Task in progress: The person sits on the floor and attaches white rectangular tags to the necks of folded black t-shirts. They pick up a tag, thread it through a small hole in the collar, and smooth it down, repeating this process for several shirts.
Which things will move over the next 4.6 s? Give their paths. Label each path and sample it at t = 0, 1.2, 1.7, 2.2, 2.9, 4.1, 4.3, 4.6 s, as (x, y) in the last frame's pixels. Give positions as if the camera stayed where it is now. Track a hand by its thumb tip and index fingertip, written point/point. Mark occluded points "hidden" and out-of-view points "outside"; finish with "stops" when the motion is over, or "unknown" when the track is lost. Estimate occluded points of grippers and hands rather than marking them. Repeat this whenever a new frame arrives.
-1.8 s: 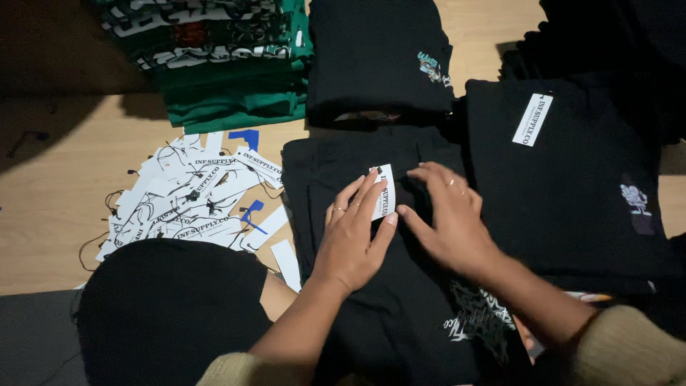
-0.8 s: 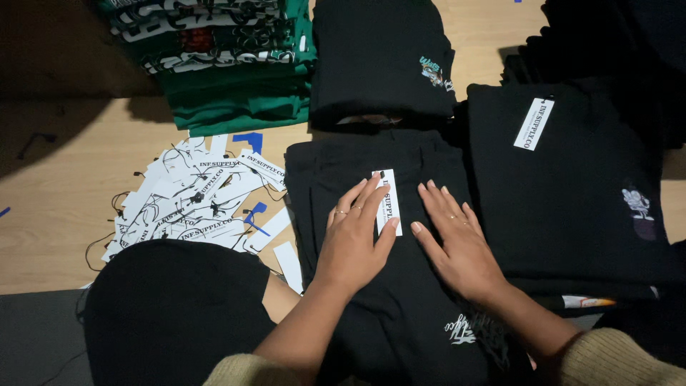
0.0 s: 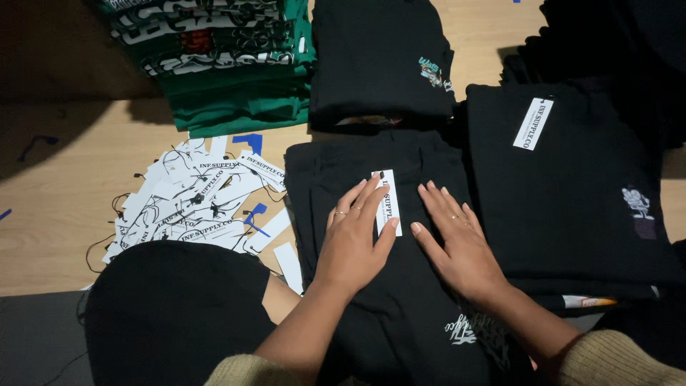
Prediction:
left hand: (392, 220)/(385, 187) (401, 217)/(384, 189) (397, 213)/(385, 186) (405, 218)/(385, 185) (397, 218)/(378, 179) (342, 185)/(329, 164) (345, 188)/(329, 159) (348, 176)/(330, 169)
right hand: (414, 227)/(420, 190) (410, 226)/(399, 189) (412, 228)/(397, 189) (408, 228)/(391, 198) (408, 213)/(418, 180) (442, 219)/(459, 190) stops

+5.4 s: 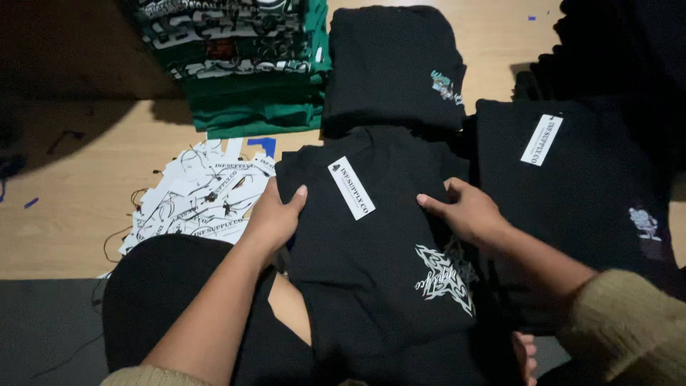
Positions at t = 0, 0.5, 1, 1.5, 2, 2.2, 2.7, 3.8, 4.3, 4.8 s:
folded black t-shirt with white spiky logo: (375, 244) (428, 208) (570, 200) (556, 198) (579, 198) stops
white INF.SUPPLY.CO hang tag: (352, 188) (410, 148) (564, 135) stops
left hand: (302, 186)/(285, 180) (365, 174)/(338, 159) (523, 173)/(476, 142) (458, 186)/(449, 151) (349, 199)/(319, 193) (344, 186)/(320, 199) (325, 204)/(292, 194) (344, 205)/(298, 188) (257, 209)/(252, 208) (277, 242)/(270, 237)
right hand: (418, 198)/(435, 199) (509, 164)/(520, 150) (659, 177)/(664, 199) (663, 209)/outside (411, 246)/(418, 204) (411, 245)/(418, 203) (399, 240)/(402, 200) (434, 227)/(452, 173) (396, 238)/(405, 200) (395, 237)/(405, 200)

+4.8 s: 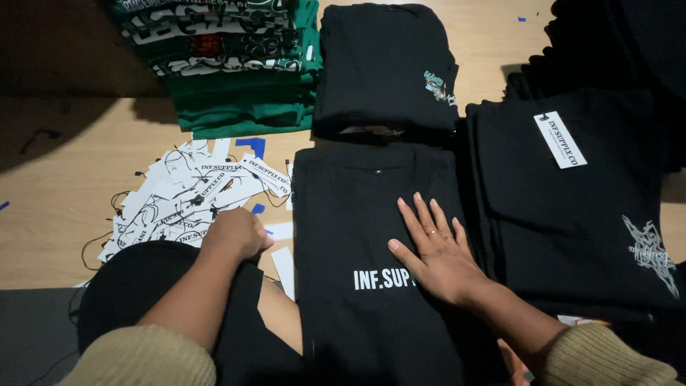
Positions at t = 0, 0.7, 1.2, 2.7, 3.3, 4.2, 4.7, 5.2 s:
white INF.SUPPLY.CO hang tag: hidden hidden hidden (221, 233) (229, 237) (341, 215) stops
left hand: (267, 247)/(261, 241) (255, 205)/(251, 203) (250, 195)/(241, 199) (253, 212)/(236, 214) (266, 244)/(256, 241) (392, 218)/(395, 225) (354, 211)/(348, 215) (385, 205)/(383, 186)
right hand: (390, 242)/(400, 203) (391, 241)/(400, 202) (390, 242)/(400, 202) (392, 241)/(400, 202) (394, 243)/(402, 203) (398, 244)/(400, 221) (412, 236)/(407, 231) (413, 221)/(412, 222)

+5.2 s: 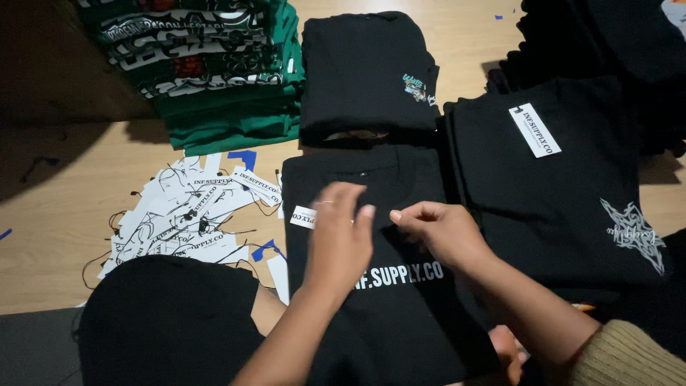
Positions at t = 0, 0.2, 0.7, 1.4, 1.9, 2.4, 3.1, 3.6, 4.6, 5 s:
left hand: (365, 206)/(363, 188) (389, 219)/(386, 212) (351, 184)/(350, 185) (353, 171)/(351, 173) (350, 172)/(351, 172) (351, 172)/(351, 172) (357, 175)/(355, 173) (354, 171)/(354, 170) (358, 173)/(357, 172) (358, 176)/(357, 180)
right hand: (397, 220)/(397, 221) (396, 214)/(393, 222) (385, 181)/(382, 178) (366, 171)/(367, 169) (369, 171)/(367, 170) (369, 171)/(367, 170) (369, 172)/(367, 168) (369, 173)/(367, 167) (372, 170)/(374, 175) (381, 159)/(376, 163)

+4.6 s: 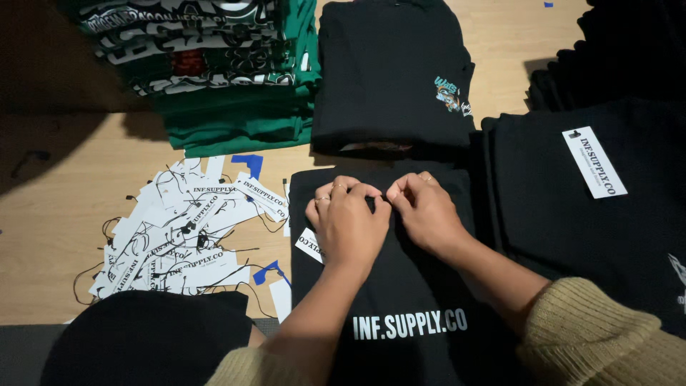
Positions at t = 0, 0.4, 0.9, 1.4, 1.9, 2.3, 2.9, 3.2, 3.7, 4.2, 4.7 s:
white INF.SUPPLY.CO hang tag: (327, 254) (326, 253) (328, 235) (361, 228) (391, 229) (393, 230) (371, 221) (373, 218) (372, 221) stops
left hand: (377, 201)/(375, 199) (377, 205)/(375, 207) (376, 207)/(376, 208) (377, 194)/(370, 201) (379, 238)/(363, 227) (410, 280)/(381, 223) (360, 237)/(373, 215) (362, 238)/(374, 218) (366, 242)/(377, 220) (369, 246)/(377, 220) (372, 243)/(374, 217)
right hand: (392, 195)/(394, 199) (405, 186)/(399, 189) (418, 210)/(415, 217) (406, 251)/(403, 256) (405, 272)/(417, 265) (410, 262)/(422, 260) (393, 244)/(388, 227) (392, 246)/(403, 226) (377, 251)/(396, 244) (377, 242)/(396, 238) (378, 260)/(391, 216)

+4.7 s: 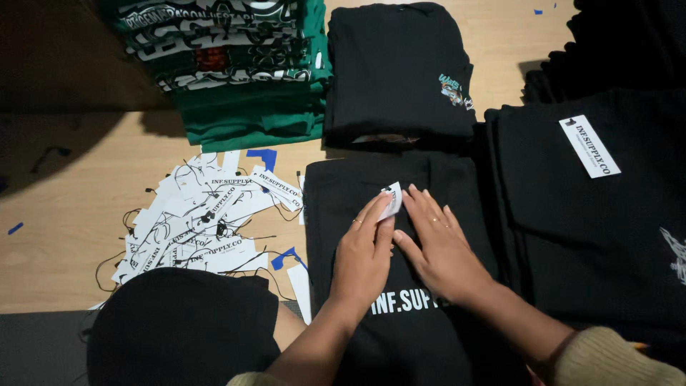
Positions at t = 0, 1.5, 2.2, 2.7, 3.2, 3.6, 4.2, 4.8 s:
left hand: (390, 217)/(389, 195) (395, 225)/(391, 199) (396, 225)/(390, 195) (365, 223)/(362, 187) (399, 232)/(392, 197) (401, 232)/(393, 196) (404, 230)/(390, 197) (394, 227)/(385, 195)
right hand: (394, 236)/(403, 197) (406, 221)/(415, 220) (419, 199)/(426, 175) (418, 229)/(408, 195) (418, 231)/(408, 195) (419, 232)/(403, 200) (397, 218)/(402, 213) (412, 202)/(420, 181)

